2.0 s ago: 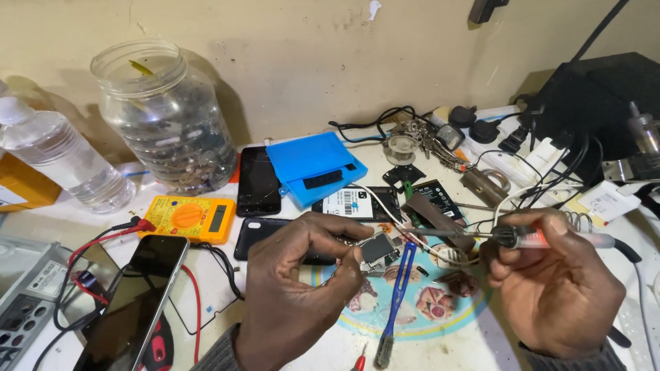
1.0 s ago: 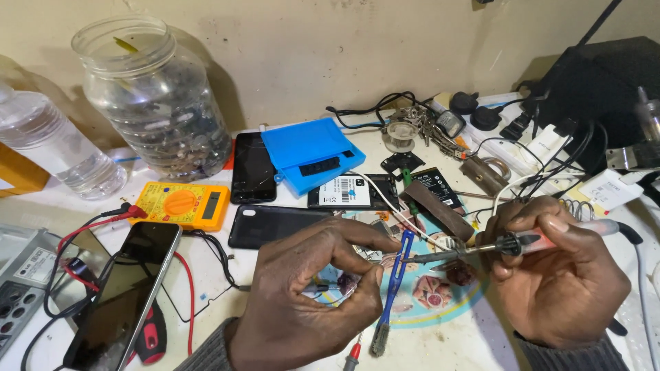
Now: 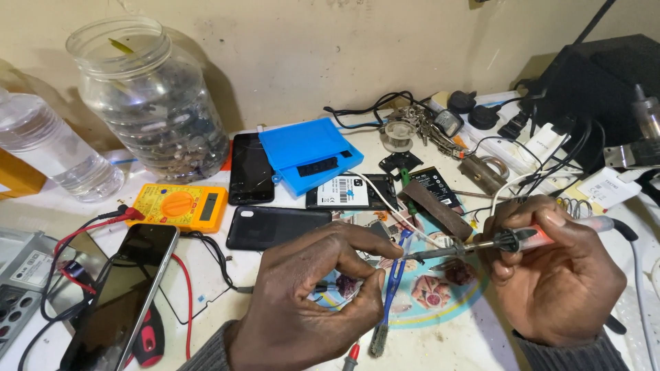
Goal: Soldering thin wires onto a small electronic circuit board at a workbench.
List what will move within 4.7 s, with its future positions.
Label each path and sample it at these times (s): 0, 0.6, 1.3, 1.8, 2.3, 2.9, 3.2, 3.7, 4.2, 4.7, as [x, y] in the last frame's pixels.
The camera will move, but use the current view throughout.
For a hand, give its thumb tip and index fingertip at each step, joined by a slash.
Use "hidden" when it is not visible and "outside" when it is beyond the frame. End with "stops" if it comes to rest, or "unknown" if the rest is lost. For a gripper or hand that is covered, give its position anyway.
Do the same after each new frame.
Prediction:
soldering iron with translucent handle: [511, 240] [510, 239] [540, 253] [521, 287] [482, 290] [451, 287] [474, 286] [535, 335] [526, 340] [525, 339]
tiny electronic component: [396, 259] [394, 257] [356, 237] [388, 262] [450, 318] [421, 291] [434, 315] hidden hidden hidden
short piece of solder wire: [382, 264] [381, 261] hidden hidden [436, 321] hidden hidden hidden hidden hidden
left hand: [392, 272]/[378, 282] [395, 270]/[377, 280] [352, 248]/[338, 242] [377, 270]/[366, 286] [439, 324]/[424, 338] [418, 300]/[413, 295] [430, 315]/[424, 320] [393, 270]/[392, 274] [396, 278]/[396, 276] [397, 279]/[397, 275]
right hand: [552, 221]/[520, 227] [550, 218]/[536, 219] [582, 241]/[550, 241] [550, 294]/[538, 276] [443, 307]/[489, 270] [445, 314]/[449, 279] [456, 321]/[470, 295] [558, 350]/[542, 328] [549, 355]/[534, 334] [547, 349]/[533, 332]

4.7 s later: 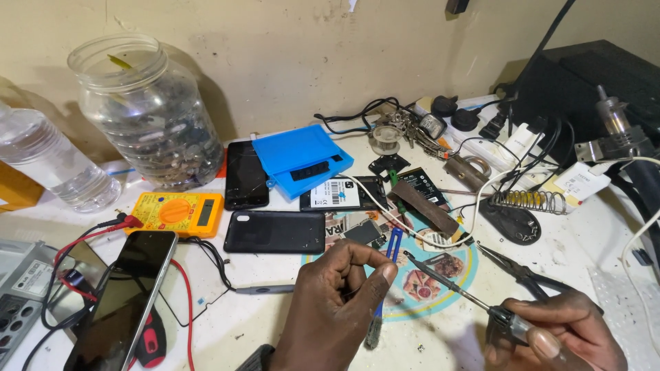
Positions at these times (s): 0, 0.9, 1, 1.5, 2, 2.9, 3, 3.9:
soldering iron with translucent handle: [510, 323] [516, 321] [518, 319] [458, 212] [472, 312] [488, 334] [494, 335] [566, 355]
flat brown abrasive strip: [424, 207] [424, 207] [424, 207] [423, 212] [431, 290] [445, 285] [440, 288] [439, 291]
left hand: [389, 271]/[389, 268] [393, 274]/[393, 270] [394, 276]/[394, 269] [409, 291]/[407, 294] [420, 328]/[428, 316] [413, 327]/[437, 304] [416, 333]/[437, 307] [410, 326]/[426, 308]
right hand: [530, 330]/[518, 316] [538, 326]/[521, 309] [541, 327]/[521, 307] [457, 231]/[454, 199] [469, 342]/[459, 314] [483, 318]/[477, 323] unknown

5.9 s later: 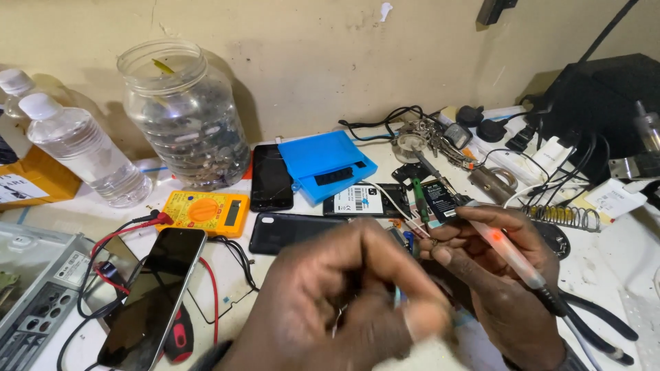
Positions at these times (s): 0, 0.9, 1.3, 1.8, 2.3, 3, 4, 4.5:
soldering iron with translucent handle: [469, 211] [473, 216] [472, 224] [522, 238] [521, 252] stops
tiny electronic component: hidden [421, 262] [421, 256] [403, 239] [408, 241] stops
short piece of solder wire: hidden [429, 267] [413, 260] [392, 244] [395, 245] [397, 249] stops
right hand: [442, 256]/[460, 215] [432, 258]/[461, 223] [430, 265]/[460, 229] [583, 227]/[529, 219] [561, 229]/[557, 240] stops

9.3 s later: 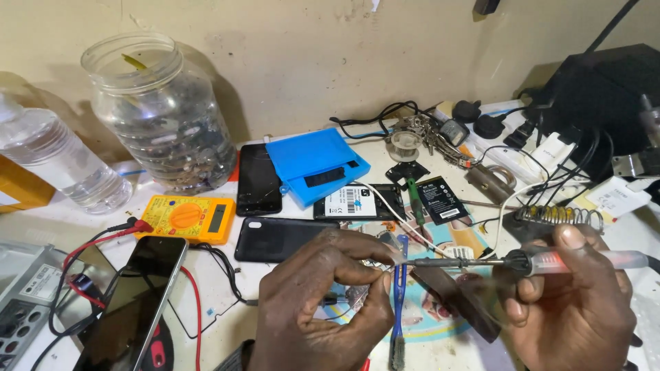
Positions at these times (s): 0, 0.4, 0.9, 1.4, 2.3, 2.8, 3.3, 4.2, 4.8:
soldering iron with translucent handle: [521, 264] [518, 262] [518, 263] [518, 262] [516, 262] [515, 265] [467, 300] [535, 258] [512, 274]
tiny electronic component: [399, 263] [401, 261] [400, 262] [399, 263] [399, 263] [395, 257] [399, 254] [372, 243] [369, 232]
left hand: [391, 271]/[378, 287] [392, 267]/[376, 287] [394, 266]/[374, 291] [391, 270]/[375, 289] [392, 267]/[372, 291] [379, 268]/[372, 278] [376, 263]/[370, 273] [366, 248]/[379, 233] [364, 240]/[368, 222]
right hand: [563, 233]/[558, 250] [563, 232]/[560, 241] [563, 232]/[559, 243] [561, 232]/[555, 247] [560, 231]/[555, 242] [539, 245]/[537, 253] [481, 281]/[476, 299] [589, 239]/[576, 247] [544, 292]/[535, 260]

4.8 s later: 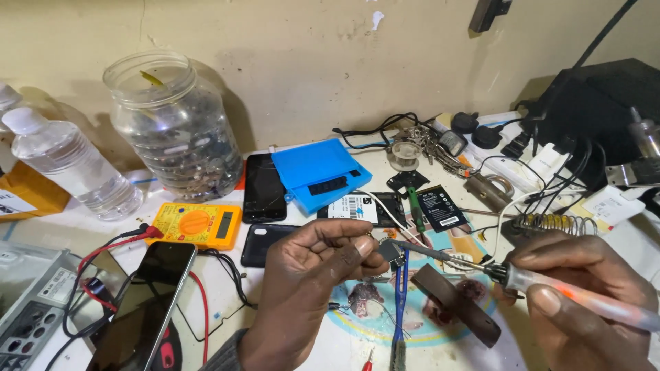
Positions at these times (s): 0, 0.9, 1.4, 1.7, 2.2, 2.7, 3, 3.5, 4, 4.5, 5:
soldering iron with translucent handle: [507, 275] [509, 304] [504, 301] [503, 302] [515, 294] [539, 333] outside [518, 338] [540, 236] [537, 288] [550, 305]
tiny electronic component: [372, 235] [386, 235] [386, 235] [386, 235] [385, 234] hidden hidden hidden [402, 262] [384, 234] [400, 244]
left hand: [367, 242]/[371, 226] [380, 246]/[377, 230] [380, 248]/[377, 231] [381, 248]/[378, 232] [382, 248]/[377, 231] [415, 319]/[433, 313] [428, 296]/[438, 285] [426, 317]/[428, 316] [390, 264]/[391, 262] [382, 243]/[379, 229] [389, 246]/[382, 236]
right hand: [537, 291]/[529, 262] [547, 345]/[532, 292] [529, 337]/[522, 284] [535, 342]/[521, 287] [542, 315]/[540, 283] [552, 332]/[549, 325] outside [543, 360]/[534, 352] [575, 275]/[567, 239] [573, 297]/[560, 296] [602, 314]/[571, 281]

